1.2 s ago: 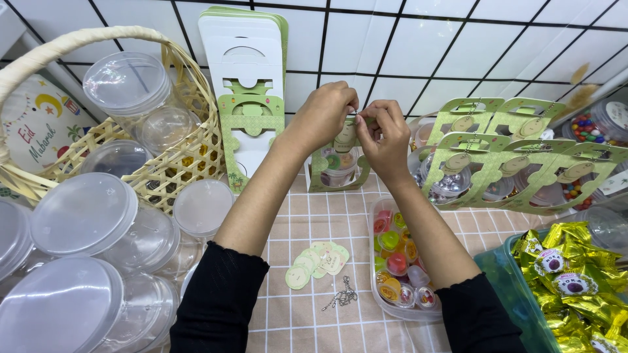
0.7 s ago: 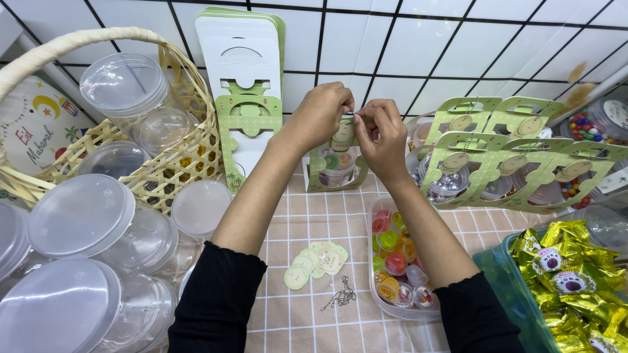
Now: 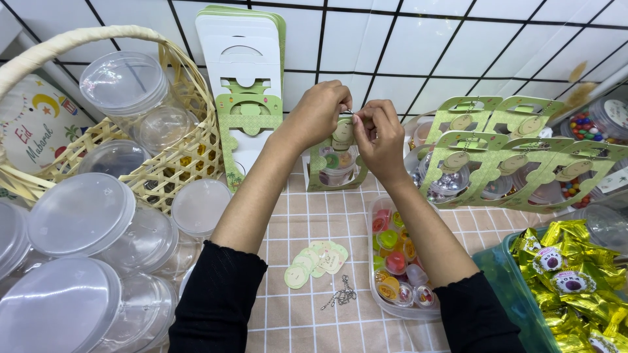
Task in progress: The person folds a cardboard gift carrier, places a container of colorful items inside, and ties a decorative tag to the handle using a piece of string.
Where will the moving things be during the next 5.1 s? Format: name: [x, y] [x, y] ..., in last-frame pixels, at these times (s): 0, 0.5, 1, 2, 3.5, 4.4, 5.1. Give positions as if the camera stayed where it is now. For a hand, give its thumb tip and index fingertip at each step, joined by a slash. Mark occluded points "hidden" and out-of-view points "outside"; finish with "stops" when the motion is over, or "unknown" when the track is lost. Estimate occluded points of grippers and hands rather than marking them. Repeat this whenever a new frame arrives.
left hand: [346, 104]/[348, 108] [346, 104]/[348, 106] [349, 115]/[356, 107] [355, 108]/[363, 107] [342, 110]/[346, 110] [343, 116]/[344, 118] [340, 115]/[342, 118]
right hand: [356, 114]/[357, 117] [355, 115]/[357, 116] [358, 113]/[360, 114] [360, 119]/[364, 118] [357, 119]/[359, 123] [359, 119]/[358, 116] [358, 132]/[356, 120]

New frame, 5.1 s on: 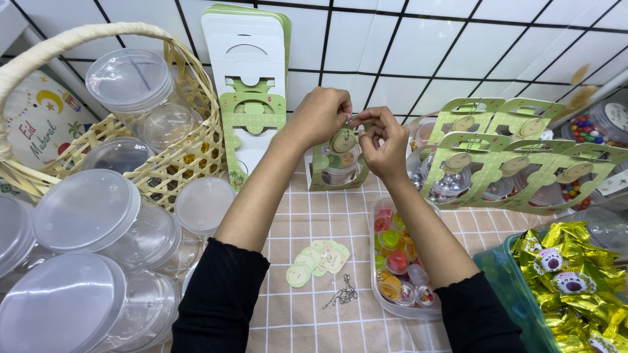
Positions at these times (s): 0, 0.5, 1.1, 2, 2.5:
left hand: [344, 115]/[345, 118] [342, 115]/[343, 117] [342, 113]/[343, 116] [325, 123]/[325, 122] [330, 108]/[322, 111]
right hand: [361, 132]/[359, 120] [348, 140]/[348, 125] [350, 143]/[341, 129] [366, 116]/[361, 103] [357, 107]/[355, 108]

